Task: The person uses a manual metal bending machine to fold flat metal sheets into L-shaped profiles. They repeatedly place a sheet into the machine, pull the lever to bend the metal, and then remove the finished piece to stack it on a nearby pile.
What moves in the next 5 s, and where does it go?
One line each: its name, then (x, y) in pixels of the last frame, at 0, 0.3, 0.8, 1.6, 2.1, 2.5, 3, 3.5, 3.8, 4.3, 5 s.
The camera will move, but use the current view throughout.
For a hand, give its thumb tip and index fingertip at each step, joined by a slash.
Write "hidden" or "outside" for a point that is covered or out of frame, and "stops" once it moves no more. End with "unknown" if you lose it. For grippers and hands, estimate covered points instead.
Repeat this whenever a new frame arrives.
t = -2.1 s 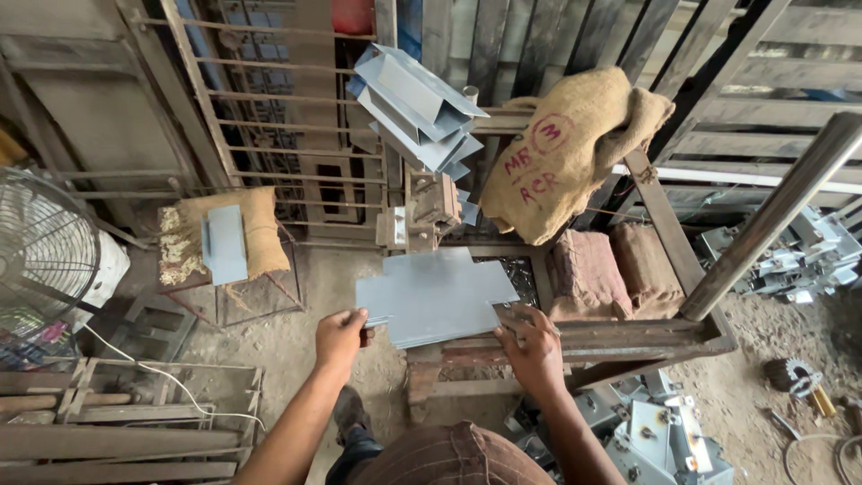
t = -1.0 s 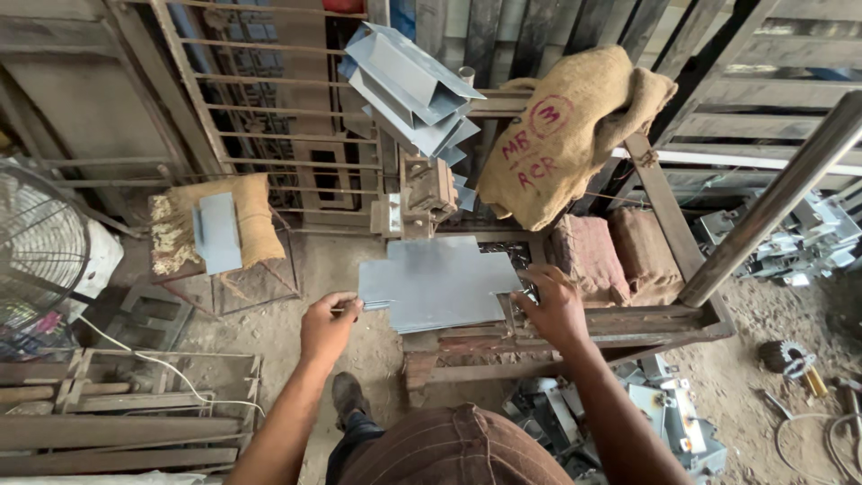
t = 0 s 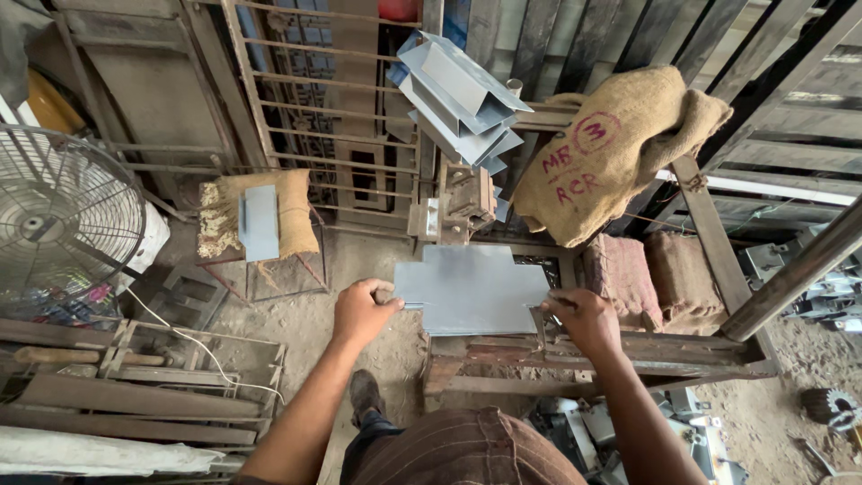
notched flat metal sheet: (471, 290) (471, 290) (470, 288) (480, 258) (486, 266) (560, 313) (634, 431) (635, 425) (640, 421) (649, 428) (648, 426)
left hand: (401, 304)/(390, 289) (401, 301)/(393, 281) (402, 300)/(397, 280) (403, 258)/(400, 250) (413, 278)/(411, 265) (376, 294)/(368, 272) (401, 296)/(391, 268) (518, 393)/(521, 391) (554, 407)/(568, 407) (585, 421)/(598, 421) (592, 426)/(592, 422)
right hand: (545, 305)/(555, 296) (544, 305)/(554, 293) (545, 304)/(552, 290) (585, 271)/(528, 269) (514, 275)/(503, 270) (602, 375)/(590, 349) (681, 477)/(660, 461) (691, 457)/(662, 445) (684, 443)/(660, 433) (713, 438)/(677, 430) (708, 436)/(680, 436)

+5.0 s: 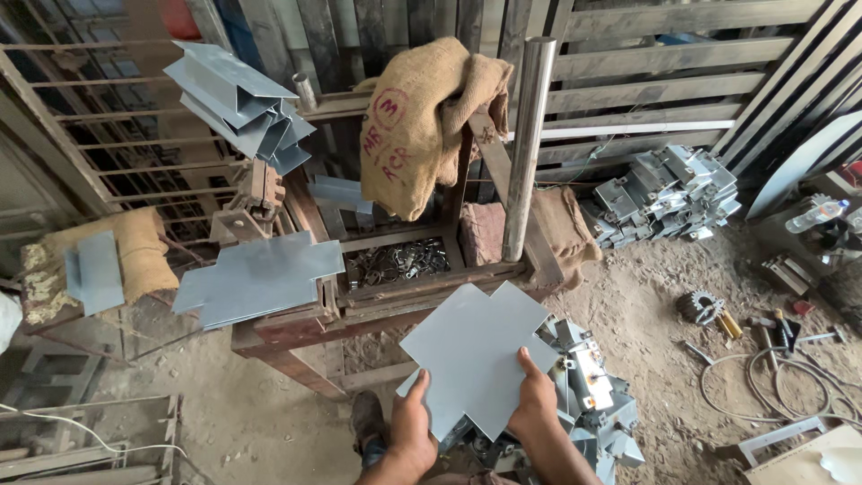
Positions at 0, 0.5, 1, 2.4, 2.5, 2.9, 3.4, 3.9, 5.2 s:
notched flat metal sheet: (475, 357) (469, 348) (460, 331) (464, 341) (462, 340) (451, 321) (440, 323) stops
left hand: (422, 371)/(431, 368) (412, 356)/(419, 353) (408, 330)/(410, 332) (411, 344)/(419, 344) (411, 347)/(419, 347) (399, 314)/(400, 320) (390, 319)/(393, 327) stops
right hand: (523, 349)/(509, 358) (510, 340)/(499, 346) (506, 328)/(497, 335) (505, 339)/(497, 343) (504, 338)/(496, 341) (489, 325)/(474, 334) (474, 339)/(460, 339) (467, 346)/(445, 356) (494, 297)/(495, 305)

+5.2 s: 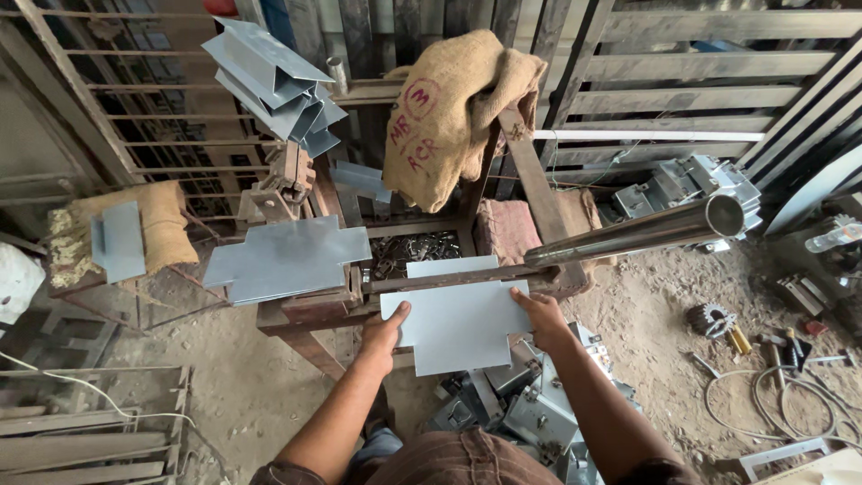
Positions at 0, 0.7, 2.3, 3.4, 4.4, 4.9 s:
steel pipe lever of the bending machine: (630, 234) (630, 234) (630, 234) (623, 226) (627, 359) (606, 357)
left hand: (407, 306)/(406, 309) (406, 307)/(404, 310) (403, 303)/(402, 301) (403, 313)/(395, 325) (453, 344)/(480, 310) (454, 343)/(478, 310)
right hand: (514, 291)/(513, 300) (514, 287)/(511, 297) (512, 285)/(511, 290) (685, 207)/(660, 205) (706, 411)/(701, 417) (603, 437)/(586, 405)

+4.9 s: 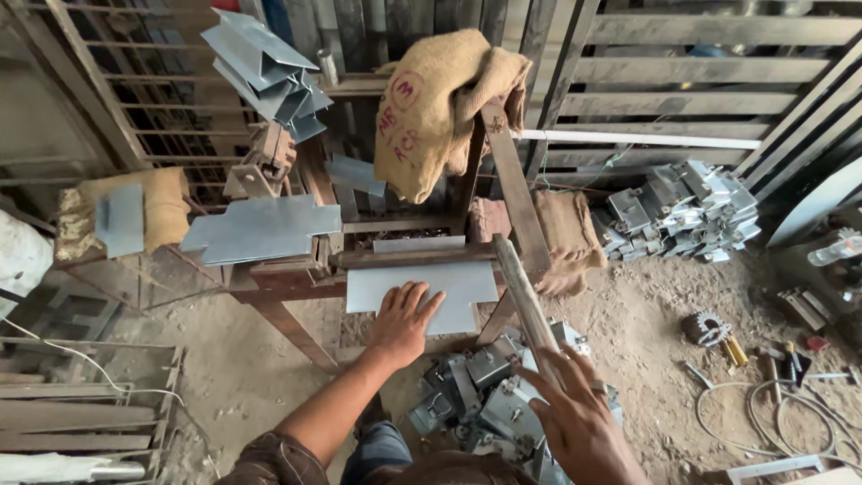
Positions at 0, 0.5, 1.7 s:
steel pipe lever of the bending machine: (535, 323) (525, 342) (572, 321)
left hand: (415, 321)/(440, 290) (419, 322)/(442, 291) (436, 313)/(439, 280)
right hand: (529, 400)/(516, 370) (528, 426)/(550, 387) (663, 315)/(598, 311)

